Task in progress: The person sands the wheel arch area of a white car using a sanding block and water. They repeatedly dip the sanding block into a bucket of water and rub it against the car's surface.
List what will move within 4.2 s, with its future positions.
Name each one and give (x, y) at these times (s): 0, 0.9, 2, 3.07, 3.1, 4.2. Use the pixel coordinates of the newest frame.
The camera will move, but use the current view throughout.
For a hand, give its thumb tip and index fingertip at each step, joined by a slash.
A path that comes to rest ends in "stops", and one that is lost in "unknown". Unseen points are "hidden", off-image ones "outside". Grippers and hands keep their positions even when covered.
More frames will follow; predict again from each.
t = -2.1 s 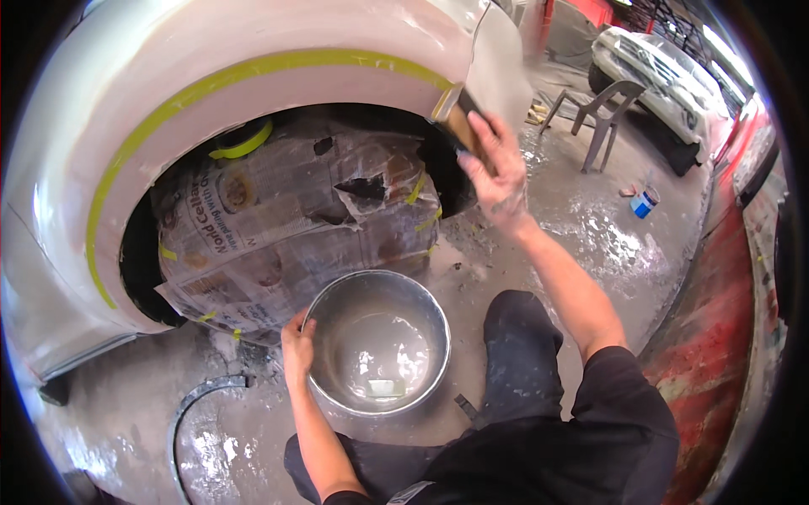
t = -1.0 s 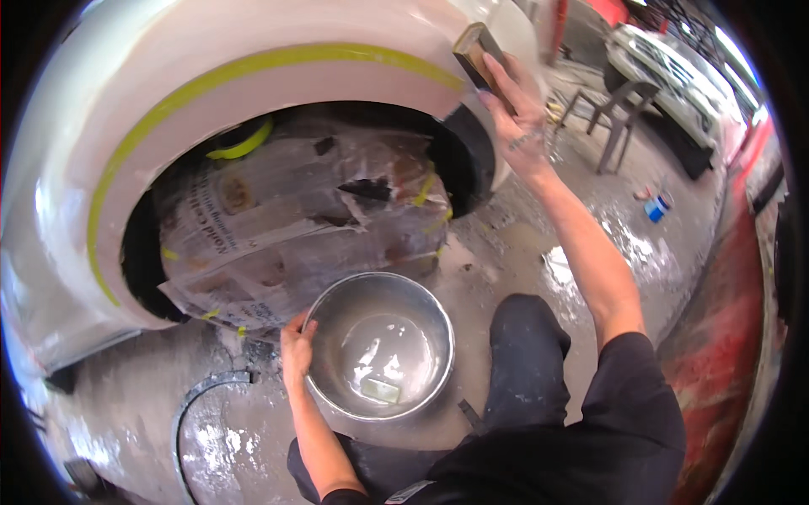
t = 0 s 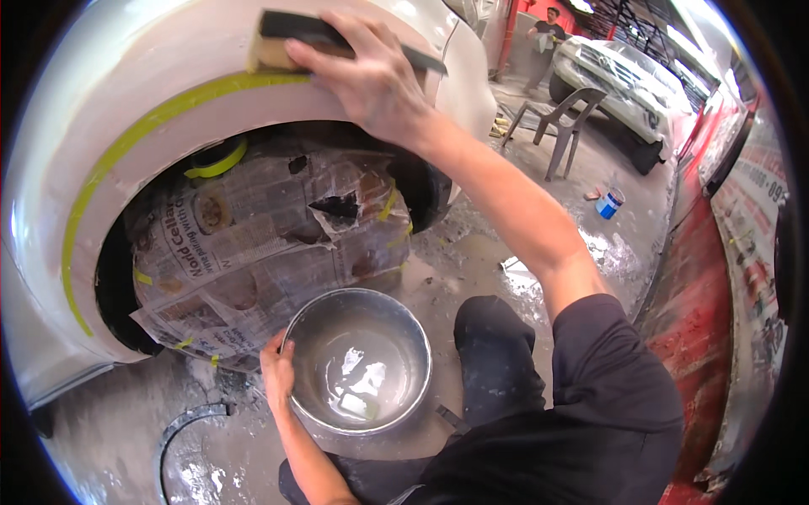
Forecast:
long sanding block with dark sandpaper: (341, 50) (295, 24) (315, 68) (281, 15) outside outside
right hand: (322, 73)/(294, 51) (311, 51)/(273, 30) (305, 81)/(264, 66) (298, 55)/(264, 40) (286, 40)/(254, 24) (276, 15)/outside

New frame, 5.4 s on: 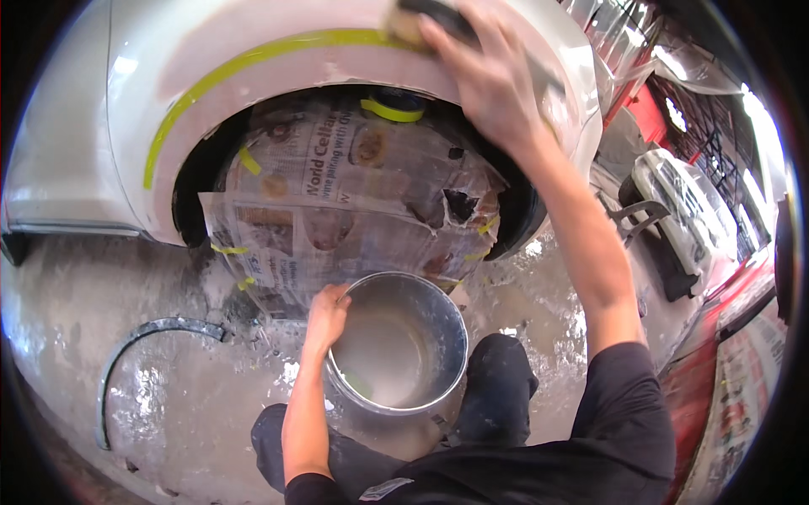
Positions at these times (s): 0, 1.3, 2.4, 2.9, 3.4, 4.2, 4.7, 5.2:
long sanding block with dark sandpaper: (470, 45) (475, 8) outside (396, 7) (398, 39) (334, 10) outside (294, 32)
right hand: (456, 64)/(432, 31) (437, 27)/outside (390, 35)/outside (371, 46)/(336, 4) (376, 46)/(330, 30) (312, 32)/(255, 17) (294, 24)/(249, 20) (280, 48)/(223, 47)

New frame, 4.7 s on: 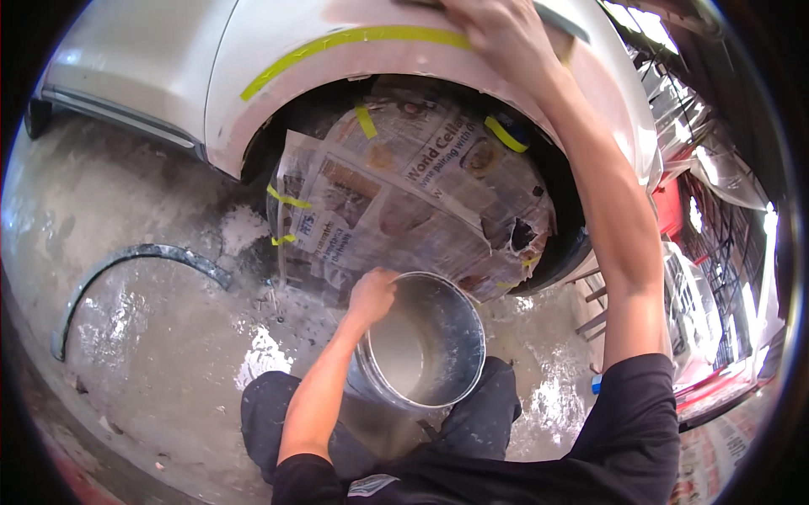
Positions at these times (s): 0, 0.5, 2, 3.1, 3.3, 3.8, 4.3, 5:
long sanding block with dark sandpaper: (496, 15) (494, 41) (462, 29) (501, 36) (497, 6) (484, 140) (447, 335) (458, 332)
left hand: (390, 287)/(398, 276) (392, 286)/(398, 275) (394, 285)/(400, 280) (393, 283)/(398, 275) (391, 284)/(397, 275) (362, 236)/(351, 218) (433, 47)/outside (388, 328)/(377, 333)
right hand: (472, 28)/(438, 1) (467, 44)/(429, 12) (423, 37)/(388, 8) (472, 37)/(447, 16) (450, 22)/outside (459, 167)/(441, 120) (461, 314)/(439, 312) (485, 314)/(463, 301)

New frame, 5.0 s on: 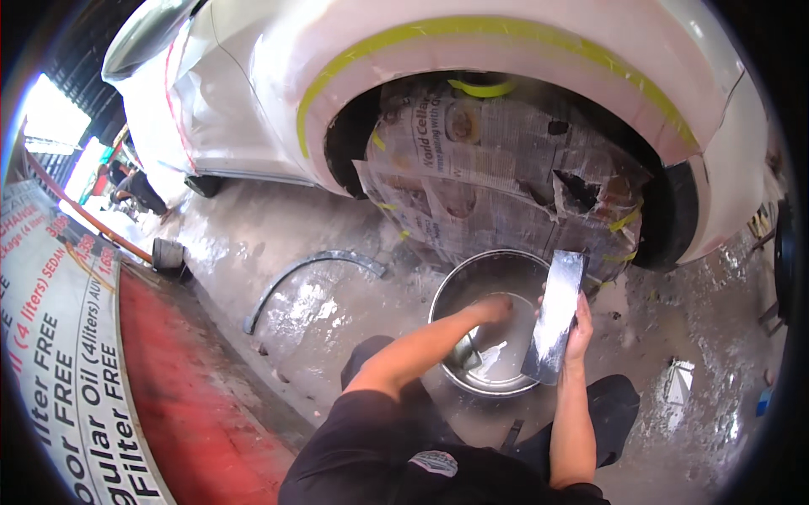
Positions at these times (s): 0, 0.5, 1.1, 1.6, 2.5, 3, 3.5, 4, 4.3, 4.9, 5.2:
long sanding block with dark sandpaper: (554, 317) (547, 316) (532, 318) (541, 317) (534, 316) (528, 315) (517, 319) (535, 335) (506, 314) (532, 287) (676, 195)
left hand: (517, 309)/(509, 313) (475, 255)/(473, 251) (653, 144)/(649, 70) (489, 330)/(481, 330) (594, 88)/(559, 11) (494, 294)/(493, 279) (472, 271)/(476, 255) (476, 266)/(472, 246) (494, 273)/(486, 246) (480, 254)/(473, 232) (484, 262)/(481, 246)
right hand: (587, 297)/(568, 280) (569, 294)/(554, 280) (548, 295)/(537, 282) (562, 300)/(553, 281) (558, 292)/(549, 276) (540, 290)/(544, 276) (507, 319)/(509, 308) (504, 306)/(516, 294) (491, 303)/(509, 275) (533, 298)/(544, 262) (657, 222)/(680, 178)

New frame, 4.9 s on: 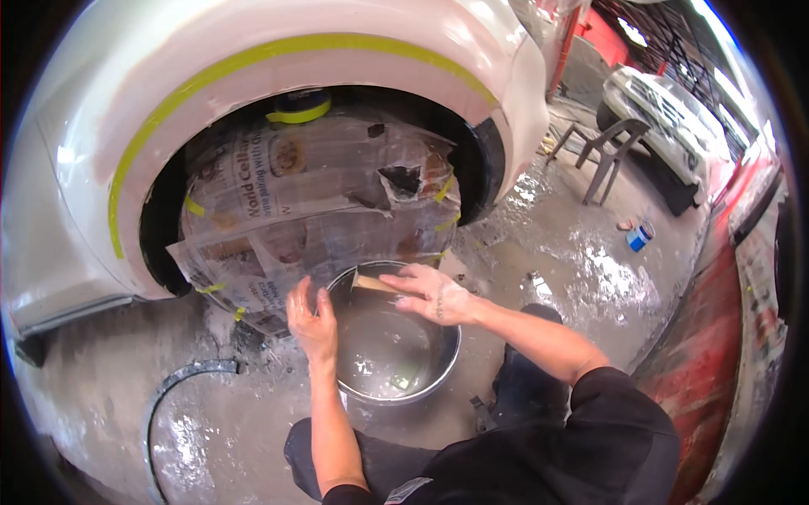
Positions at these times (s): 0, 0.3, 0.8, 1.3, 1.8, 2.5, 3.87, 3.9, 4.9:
long sanding block with dark sandpaper: (394, 287) (489, 143) (484, 82) (487, 52) (492, 90) (504, 78) (463, 29) (455, 38) (432, 20)
left hand: (324, 291)/(307, 275) (329, 300)/(315, 288) (331, 303)/(314, 293) (330, 308)/(313, 298) (327, 311)/(309, 300) (324, 311)/(309, 300) (331, 309)/(314, 298) stops
right hand: (403, 294)/(391, 260) (479, 171)/(489, 129) (477, 98)/(472, 67) (475, 74)/(470, 44) (480, 95)/(479, 67) (496, 95)/(498, 66) (452, 59)/(432, 29) (455, 69)/(436, 41) (413, 39)/(394, 16)

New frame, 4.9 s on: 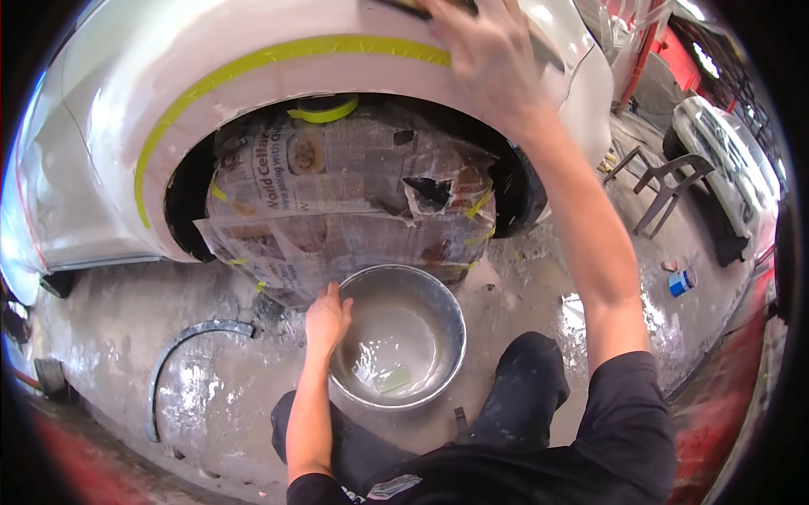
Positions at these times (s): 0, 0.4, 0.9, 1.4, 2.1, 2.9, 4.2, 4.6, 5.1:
long sanding block with dark sandpaper: (468, 18) (444, 52) (484, 27) (414, 313) (426, 313) (416, 308) (410, 317) (407, 320) (414, 317)
left hand: (347, 302)/(333, 287) (347, 302)/(334, 288) (346, 298)/(334, 286) (272, 149)/(218, 112) (542, 237)/(560, 188) (356, 336)/(349, 334) (293, 52)/(233, 14) (144, 240)/(142, 258) (369, 374)/(362, 372)
right hand: (445, 39)/(420, 11) (443, 63)/(407, 29) (482, 44)/(460, 3) (418, 298)/(406, 271) (451, 285)/(421, 285) (430, 289)/(415, 277) (418, 295)/(405, 281) (415, 297)/(402, 283) (424, 293)/(408, 282)

